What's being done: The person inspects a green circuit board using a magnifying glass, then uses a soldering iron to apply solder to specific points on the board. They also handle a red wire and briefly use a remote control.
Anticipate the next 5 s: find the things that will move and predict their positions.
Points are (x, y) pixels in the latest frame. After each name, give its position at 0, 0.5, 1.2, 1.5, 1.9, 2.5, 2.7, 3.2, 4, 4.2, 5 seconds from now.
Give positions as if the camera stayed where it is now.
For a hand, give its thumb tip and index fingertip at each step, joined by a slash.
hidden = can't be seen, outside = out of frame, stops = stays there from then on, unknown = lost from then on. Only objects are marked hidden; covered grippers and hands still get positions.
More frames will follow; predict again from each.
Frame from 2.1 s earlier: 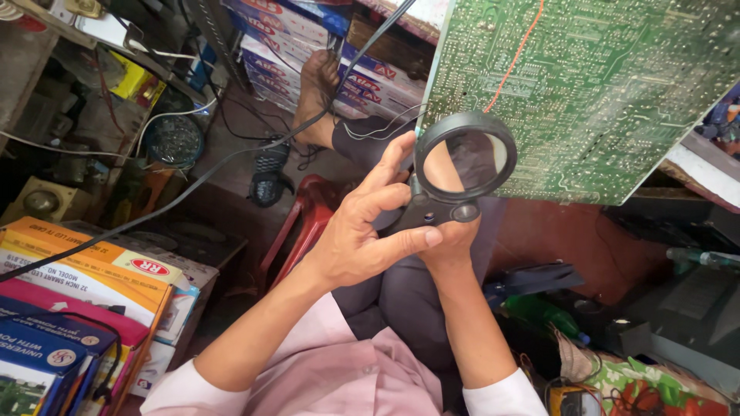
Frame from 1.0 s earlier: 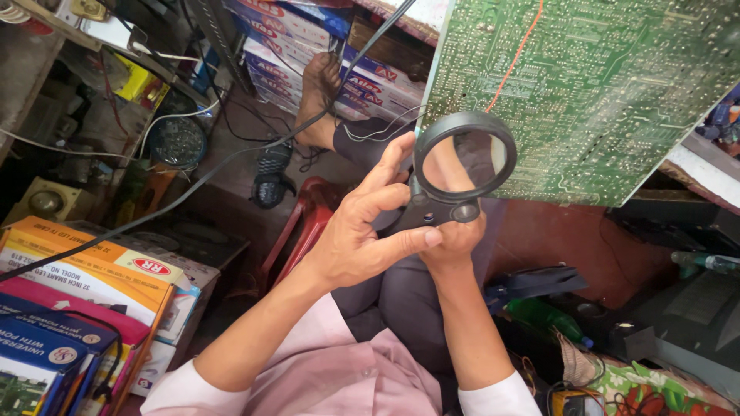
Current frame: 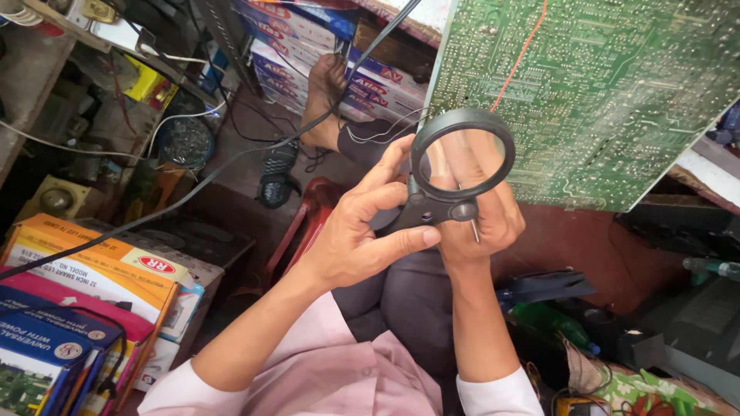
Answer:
right hand: (443, 163)/(459, 138) (434, 157)/(455, 134) (434, 165)/(455, 140) (428, 159)/(449, 138) (436, 169)/(453, 145) (433, 173)/(452, 150) (430, 169)/(451, 146) (430, 169)/(447, 146) (428, 166)/(447, 144) (432, 168)/(444, 143) (446, 162)/(461, 139)

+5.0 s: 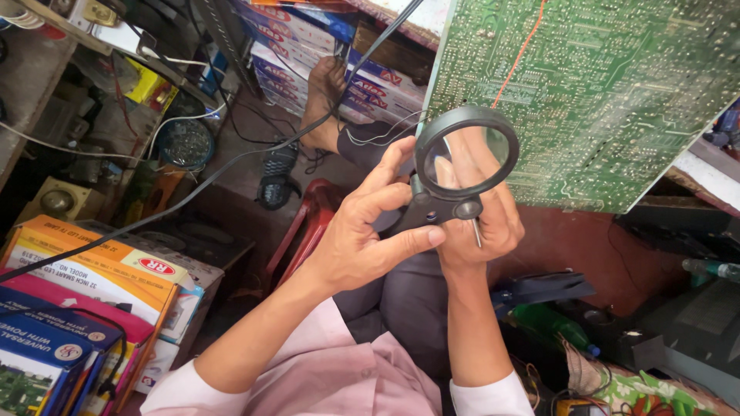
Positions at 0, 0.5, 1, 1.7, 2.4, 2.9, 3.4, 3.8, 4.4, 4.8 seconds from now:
black magnifying glass: (457, 166) (463, 177) (456, 175) (451, 183) stops
metal tweezers: (459, 185) (461, 192) (452, 192) (452, 204) (439, 207) (439, 207) (440, 205) (440, 205) (442, 206) (460, 203)
red wire: (521, 53) (521, 53) (521, 53) (521, 53) (521, 53) (521, 53) (521, 53) (521, 53) (521, 53) (520, 86)
left hand: (437, 240)/(436, 203) (440, 248)/(431, 223) (438, 244)/(435, 215) (432, 249)/(427, 218) (425, 250)/(422, 216) stops
right hand: (445, 164)/(460, 141) (447, 178)/(463, 156) (440, 177)/(451, 154) (436, 193)/(450, 176) (422, 193)/(437, 176) (423, 193)/(437, 174) (421, 192)/(436, 172) (424, 192)/(434, 170) (425, 191)/(438, 174) (439, 188)/(456, 168)

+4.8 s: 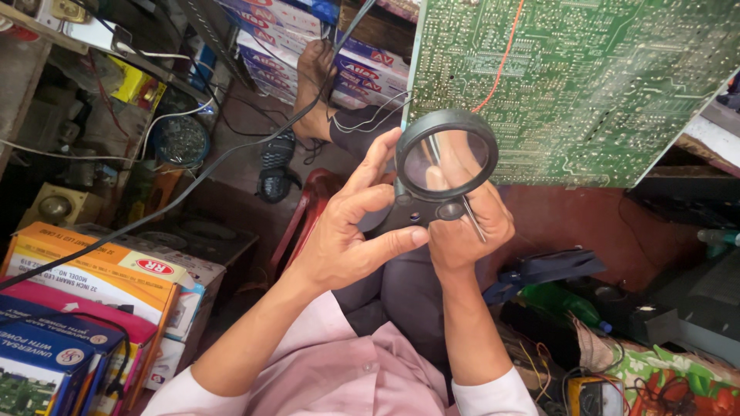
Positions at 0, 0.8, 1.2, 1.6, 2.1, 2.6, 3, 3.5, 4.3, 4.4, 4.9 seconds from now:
black magnifying glass: (439, 169) (440, 168) (439, 168) (442, 169) (459, 171) (457, 168) (455, 165) stops
metal tweezers: (457, 187) (466, 188) (466, 187) (470, 190) (489, 190) (487, 186) (485, 183) (486, 182) (487, 177) stops
red wire: (506, 57) (513, 55) (511, 55) (517, 58) (535, 63) (531, 61) (530, 59) (531, 57) (532, 52) stops
left hand: (421, 240)/(417, 205) (423, 240)/(414, 210) (423, 240)/(415, 210) (426, 240)/(420, 206) (437, 243)/(426, 211) (436, 241)/(430, 207) (434, 240)/(427, 203) stops
right hand: (433, 173)/(450, 151) (437, 167)/(456, 141) (437, 161)/(456, 137) (447, 170)/(464, 145) (470, 167)/(486, 137) (463, 157)/(479, 132) (469, 167)/(483, 135) (472, 167)/(486, 135) (464, 152)/(481, 125) (463, 151)/(479, 126) (455, 147)/(478, 123)

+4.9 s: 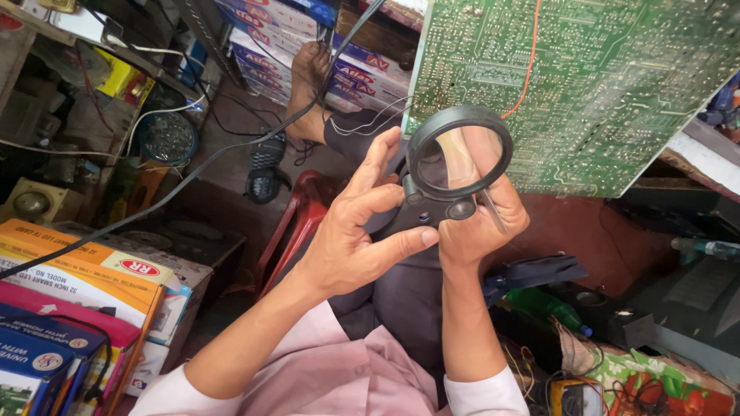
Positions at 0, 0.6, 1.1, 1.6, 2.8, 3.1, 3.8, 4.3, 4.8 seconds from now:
red wire: (532, 61) (533, 58) (531, 56) (532, 55) (538, 53) stops
right hand: (451, 153)/(474, 130) (450, 147)/(469, 124) (454, 148)/(474, 122) (452, 151)/(472, 124) (458, 145)/(477, 121) (461, 141)/(475, 119) (462, 137)/(469, 119) (461, 134)/(469, 115) (454, 141)/(472, 119)

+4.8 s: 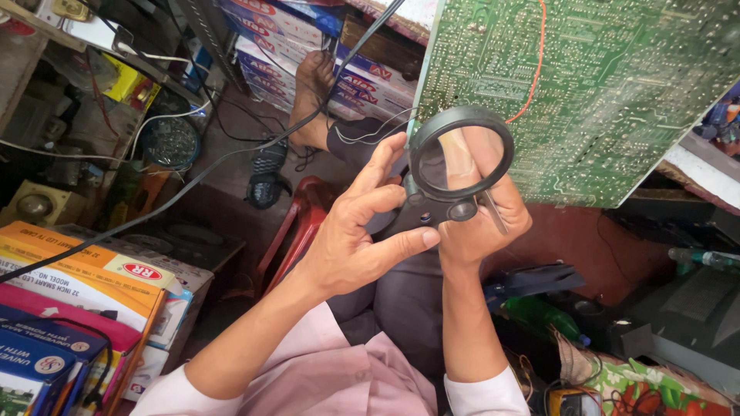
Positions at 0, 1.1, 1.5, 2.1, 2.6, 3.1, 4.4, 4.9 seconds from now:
black magnifying glass: (452, 166) (456, 171) (456, 171) (458, 170) (460, 162) (461, 155) (455, 186) (456, 186)
metal tweezers: (482, 181) (483, 189) (482, 188) (483, 189) (478, 186) (475, 182) (489, 202) (487, 202)
red wire: (540, 64) (538, 68) (537, 69) (535, 69) (535, 64) (535, 60) (534, 78) (529, 80)
left hand: (431, 242)/(420, 213) (433, 244)/(428, 211) (434, 245)/(428, 213) (435, 245)/(424, 213) (438, 240)/(424, 206) (438, 237)/(423, 205) (431, 255)/(421, 220) (432, 256)/(425, 218)
right hand: (456, 150)/(474, 129) (462, 168)/(481, 140) (461, 162)/(477, 136) (456, 160)/(474, 136) (462, 176)/(474, 153) (470, 181)/(470, 158) (469, 171)/(481, 151) (464, 174)/(480, 154)

